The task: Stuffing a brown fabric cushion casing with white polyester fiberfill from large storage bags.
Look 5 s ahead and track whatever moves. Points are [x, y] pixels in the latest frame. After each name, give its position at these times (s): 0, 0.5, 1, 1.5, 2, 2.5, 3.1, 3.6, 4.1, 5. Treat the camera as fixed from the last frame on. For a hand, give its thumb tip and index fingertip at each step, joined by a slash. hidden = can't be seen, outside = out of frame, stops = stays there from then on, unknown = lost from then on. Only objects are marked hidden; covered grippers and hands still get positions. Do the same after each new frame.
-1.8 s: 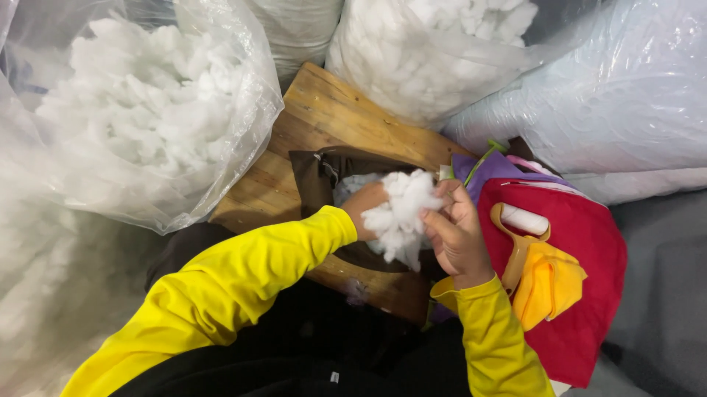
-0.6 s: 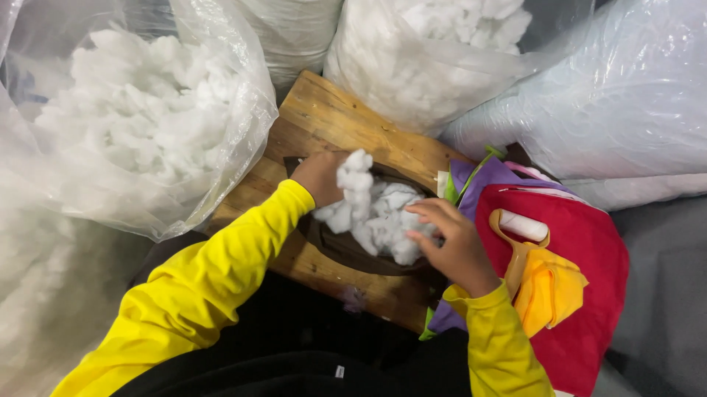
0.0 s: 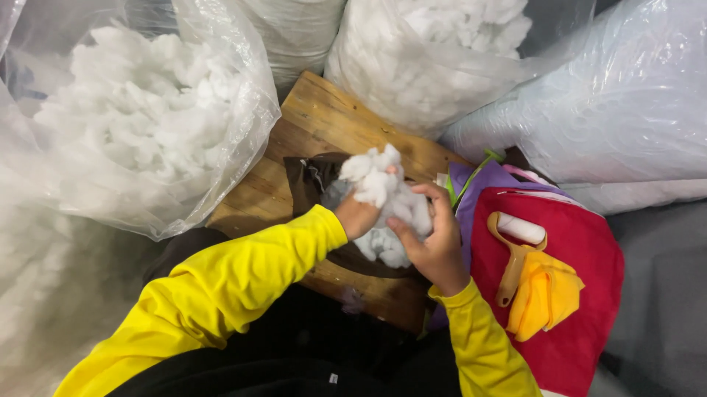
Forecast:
brown fabric cushion casing: [365, 216] [365, 216] [365, 216] [366, 208] [371, 208] [371, 208] [391, 207] [378, 224] [373, 228] [365, 226]
clump of white fiberfill: [381, 190] [380, 208] [378, 216] [370, 211] [369, 209] [378, 215] hidden hidden hidden hidden
left hand: [397, 196]/[384, 165] [357, 212]/[362, 143] [338, 198]/[353, 180] [348, 198]/[347, 195] [347, 204]/[354, 183] [348, 179]/[343, 160] [338, 145]/[326, 129] [312, 164]/[314, 153] [351, 182]/[354, 174] [327, 231]/[333, 210]
right hand: [392, 217]/[417, 186] [395, 205]/[401, 192] [411, 218]/[409, 200] [392, 254]/[393, 234] [376, 257]/[373, 232] [453, 218]/[463, 211] [480, 222]/[483, 220] [462, 244]/[476, 245] [395, 268]/[386, 237] [379, 253]/[370, 231]

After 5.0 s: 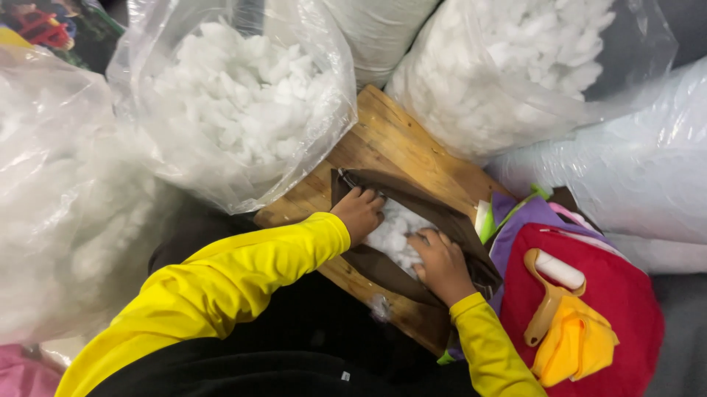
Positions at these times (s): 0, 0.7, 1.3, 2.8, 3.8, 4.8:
clump of white fiberfill: hidden hidden hidden [440, 198] [435, 192] [411, 179]
left hand: [368, 235]/[377, 217] [222, 71]/[230, 67] [222, 84]/[236, 78] [437, 180]/[438, 164] [444, 187]/[446, 164] [424, 174]/[432, 156]
right hand: [414, 266]/[409, 243] [262, 134]/[260, 107] [260, 154]/[258, 131] [462, 239]/[473, 226] [457, 234]/[448, 225] [449, 244]/[437, 210]

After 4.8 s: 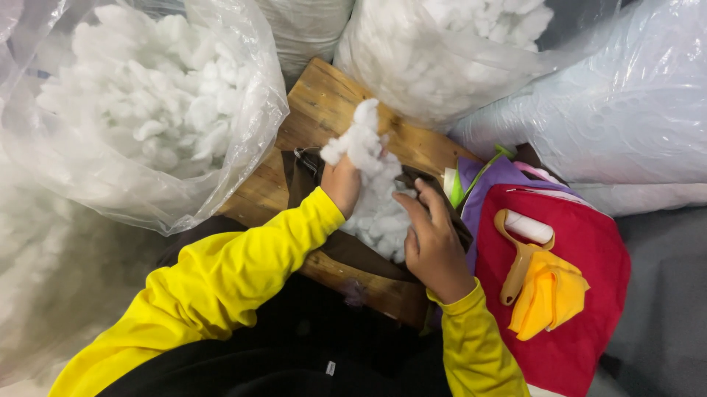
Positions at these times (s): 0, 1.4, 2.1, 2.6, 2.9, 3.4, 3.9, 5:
clump of white fiberfill: [367, 160] [398, 219] [414, 220] [421, 216] [417, 215] [400, 217] [400, 212] hidden
left hand: [379, 153]/[386, 132] [378, 221]/[394, 196] [404, 212]/[408, 204] [430, 243]/[434, 196] [415, 201]/[415, 190] [379, 220]/[396, 194] [375, 206]/[381, 165] [367, 206]/[369, 199]
right hand: [413, 225]/[395, 192] [390, 234]/[393, 218] [428, 220]/[419, 216] [412, 225]/[443, 204] [428, 216]/[432, 209] [379, 234]/[392, 214] [438, 238]/[432, 221] [394, 236]/[382, 222]

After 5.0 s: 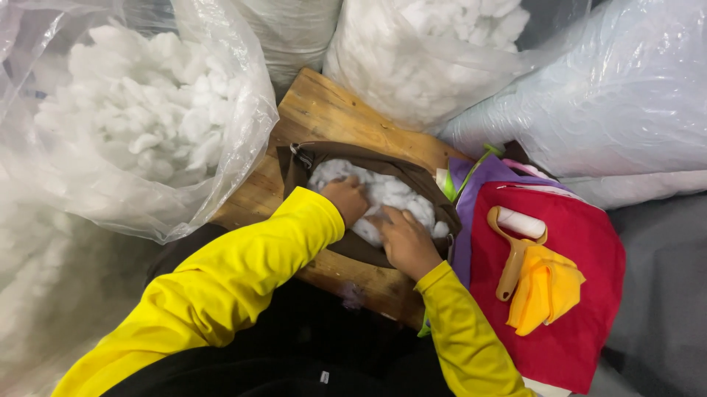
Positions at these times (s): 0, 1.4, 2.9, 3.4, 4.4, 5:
brown fabric cushion casing: [370, 205] [387, 210] [373, 194] [373, 194] [380, 208] [351, 208]
left hand: [359, 208]/[360, 202] [322, 125]/[324, 139] [358, 164]/[365, 156] [353, 187]/[354, 183] [335, 161]/[339, 158] [355, 208]/[369, 175]
right hand: [386, 236]/[374, 223] [489, 210]/[499, 199] [391, 218]/[389, 192] [393, 223]/[385, 217] [454, 226]/[473, 248] [393, 230]/[387, 206]

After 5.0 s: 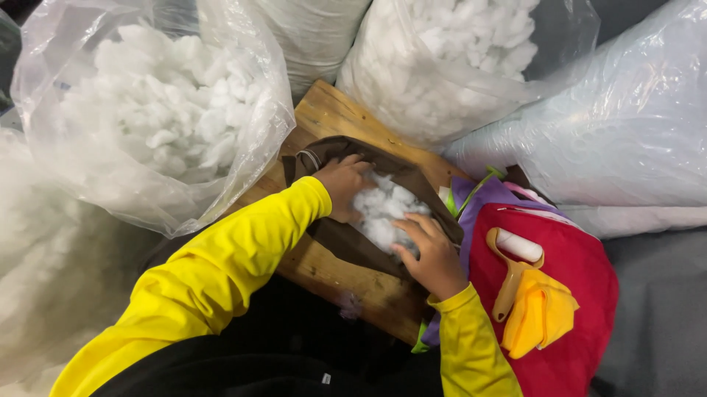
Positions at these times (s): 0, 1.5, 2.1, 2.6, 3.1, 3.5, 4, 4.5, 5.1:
clump of white fiberfill: hidden hidden [176, 105] [189, 102] [302, 112] [425, 209] [383, 180] [367, 165] [388, 202]
left hand: [360, 220]/[375, 189] [61, 76]/[40, 54] [135, 82]/[124, 59] [224, 129]/[174, 50] [158, 103]/[140, 69] [378, 199]/[351, 109] [381, 205]/[393, 166] [381, 205]/[386, 173] [405, 230]/[403, 207]
right hand: [396, 245]/[392, 221] [154, 162]/[132, 105] [196, 101]/[184, 83] [209, 119]/[198, 105] [325, 101]/[326, 83] [437, 231]/[431, 215] [420, 202]/[414, 203] [407, 197]/[405, 188] [403, 220]/[407, 196]

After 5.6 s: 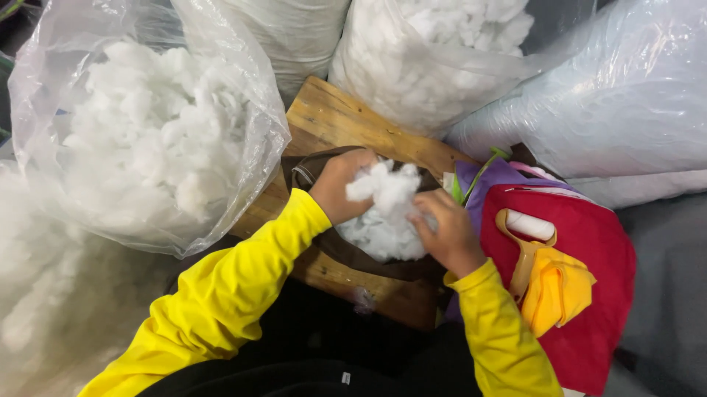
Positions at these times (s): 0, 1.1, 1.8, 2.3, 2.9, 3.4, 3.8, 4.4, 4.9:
brown fabric cushion casing: [370, 215] [370, 215] [370, 203] [400, 219] [406, 226] [416, 206] [396, 212] [419, 177] [388, 204]
clump of white fiberfill: [389, 193] [380, 216] hidden hidden hidden hidden hidden hidden hidden
left hand: [380, 196]/[376, 175] [363, 201]/[372, 193] [396, 228]/[407, 205] [410, 227]/[414, 208] [352, 176]/[343, 180] [327, 150]/[331, 117] [332, 174]/[349, 162] [329, 147]/[354, 129] [356, 240]/[389, 215]
right hand: [409, 213]/[411, 202] [390, 205]/[392, 195] [434, 206]/[430, 205] [479, 215]/[469, 215] [485, 212]/[466, 208] [508, 226]/[506, 225] [515, 222]/[492, 214] [457, 282]/[481, 243] [456, 283]/[475, 265]

